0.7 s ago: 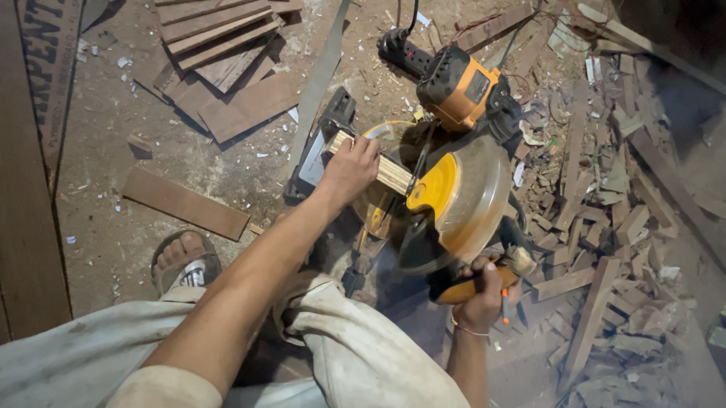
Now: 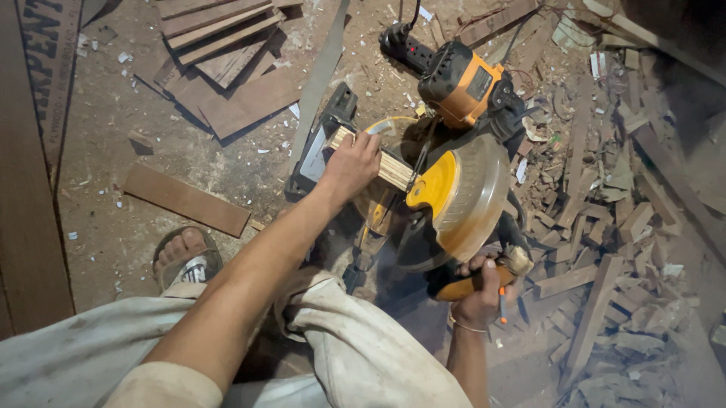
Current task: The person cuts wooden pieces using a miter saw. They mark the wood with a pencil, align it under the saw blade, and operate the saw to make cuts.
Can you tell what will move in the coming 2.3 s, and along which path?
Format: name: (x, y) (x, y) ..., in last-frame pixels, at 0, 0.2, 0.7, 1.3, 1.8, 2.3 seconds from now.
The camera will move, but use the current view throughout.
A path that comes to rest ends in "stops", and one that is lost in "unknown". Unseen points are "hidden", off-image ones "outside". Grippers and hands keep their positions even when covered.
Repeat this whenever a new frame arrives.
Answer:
pencil with orange band: (503, 306) (500, 307) (496, 308) (494, 307) (488, 309) (487, 310)

